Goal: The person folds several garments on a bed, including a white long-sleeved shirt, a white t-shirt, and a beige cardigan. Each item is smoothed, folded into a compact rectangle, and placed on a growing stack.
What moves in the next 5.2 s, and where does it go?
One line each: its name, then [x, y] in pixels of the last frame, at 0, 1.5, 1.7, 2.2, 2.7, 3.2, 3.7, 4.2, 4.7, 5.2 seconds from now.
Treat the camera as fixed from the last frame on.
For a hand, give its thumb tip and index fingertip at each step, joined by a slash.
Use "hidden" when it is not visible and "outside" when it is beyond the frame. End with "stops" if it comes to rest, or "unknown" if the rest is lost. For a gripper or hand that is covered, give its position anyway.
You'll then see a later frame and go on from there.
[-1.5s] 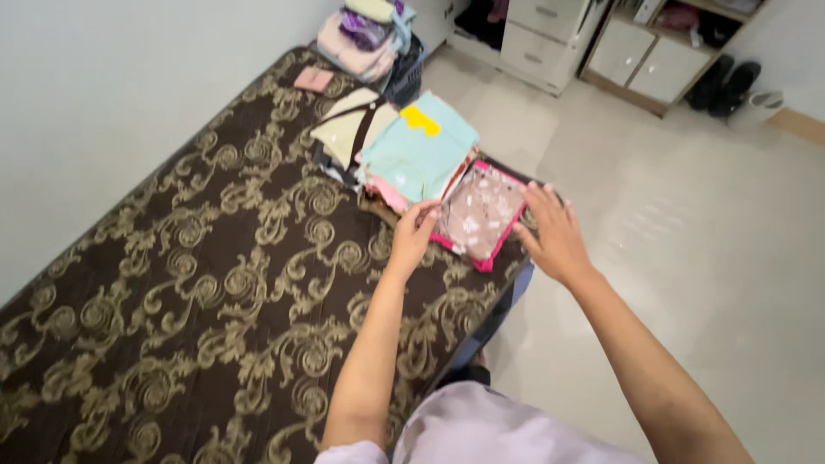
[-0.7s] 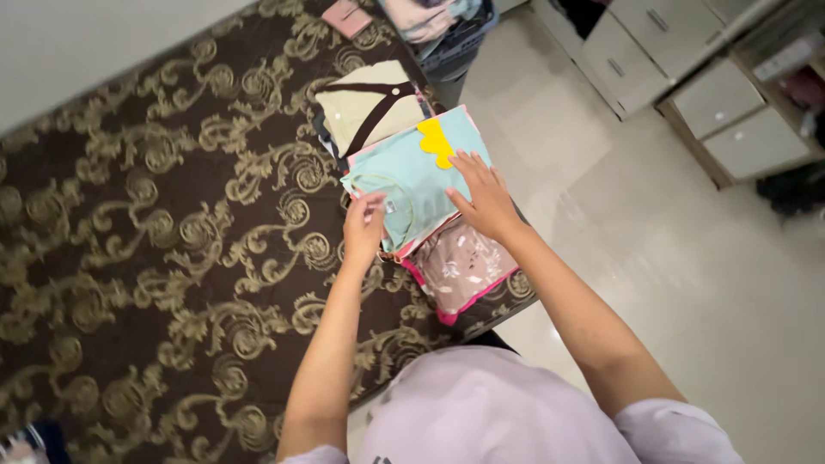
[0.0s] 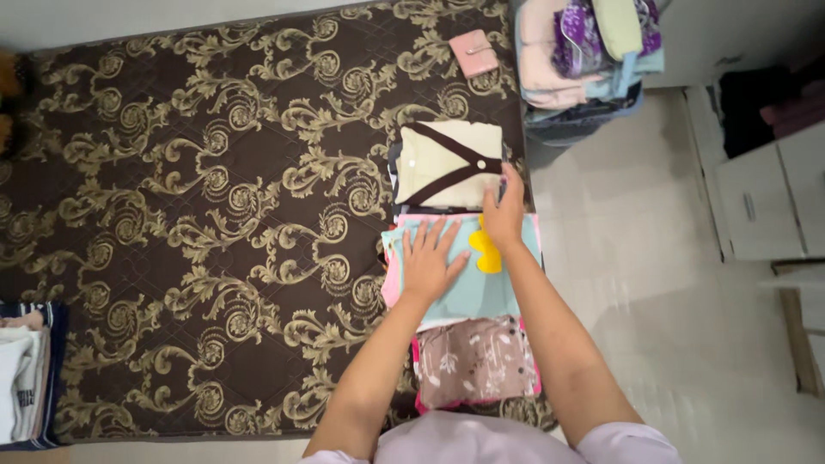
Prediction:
beige cardigan with brown trim: [450, 165] [428, 210] [405, 263] [333, 291] [312, 306] [323, 294] [292, 271] [260, 267] [279, 292] [257, 268]
left hand: [466, 257]/[455, 223] [370, 291]/[389, 273] [333, 339]/[360, 316] [232, 406]/[262, 375] [72, 462]/[56, 411] [51, 456]/[72, 419] outside outside outside outside
right hand: [489, 188]/[505, 166] [478, 267]/[465, 250] [425, 323]/[431, 293] [289, 460]/[256, 430] [185, 394]/[180, 372] [145, 425]/[163, 388] [194, 407]/[192, 396] [183, 398]/[197, 382] outside/[190, 436] outside

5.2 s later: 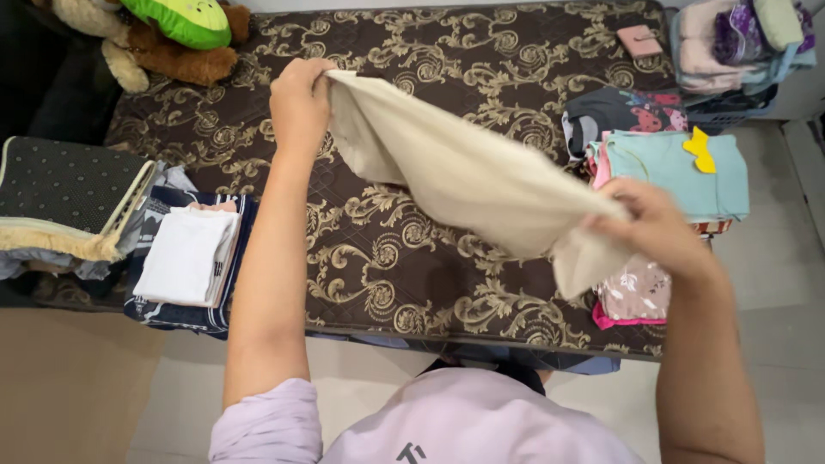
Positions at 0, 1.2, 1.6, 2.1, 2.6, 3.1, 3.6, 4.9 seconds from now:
beige cardigan with brown trim: [470, 174] [483, 192] [410, 216] [408, 238] [420, 242] [426, 245] [426, 265] [435, 283]
left hand: [323, 75]/[330, 66] [423, 99]/[432, 93] [351, 151]/[357, 148] [338, 244]/[335, 234] [353, 303]/[340, 304] [363, 305]/[364, 308] [357, 327]/[354, 335] [355, 360]/[360, 353]
right hand: [587, 225]/[585, 214] [513, 298]/[510, 288] [373, 289]/[375, 285] [394, 314]/[389, 309] [496, 302]/[509, 300] [497, 303]/[501, 314] [503, 334]/[514, 344] [514, 364]/[518, 371]

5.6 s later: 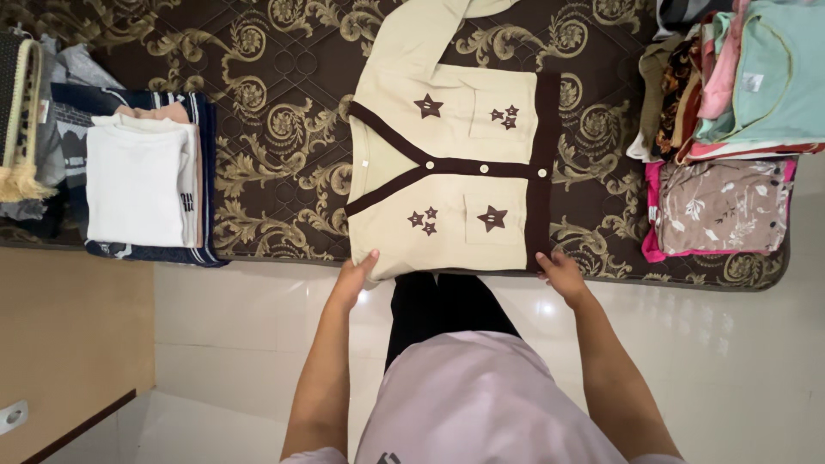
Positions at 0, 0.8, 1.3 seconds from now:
beige cardigan with brown trim: [454, 166] [448, 142] [436, 278]
left hand: [376, 253]/[375, 251] [329, 182]/[306, 159] [300, 269]/[319, 261]
right hand: [538, 255]/[542, 265] [626, 175]/[621, 176] [655, 227]/[647, 237]

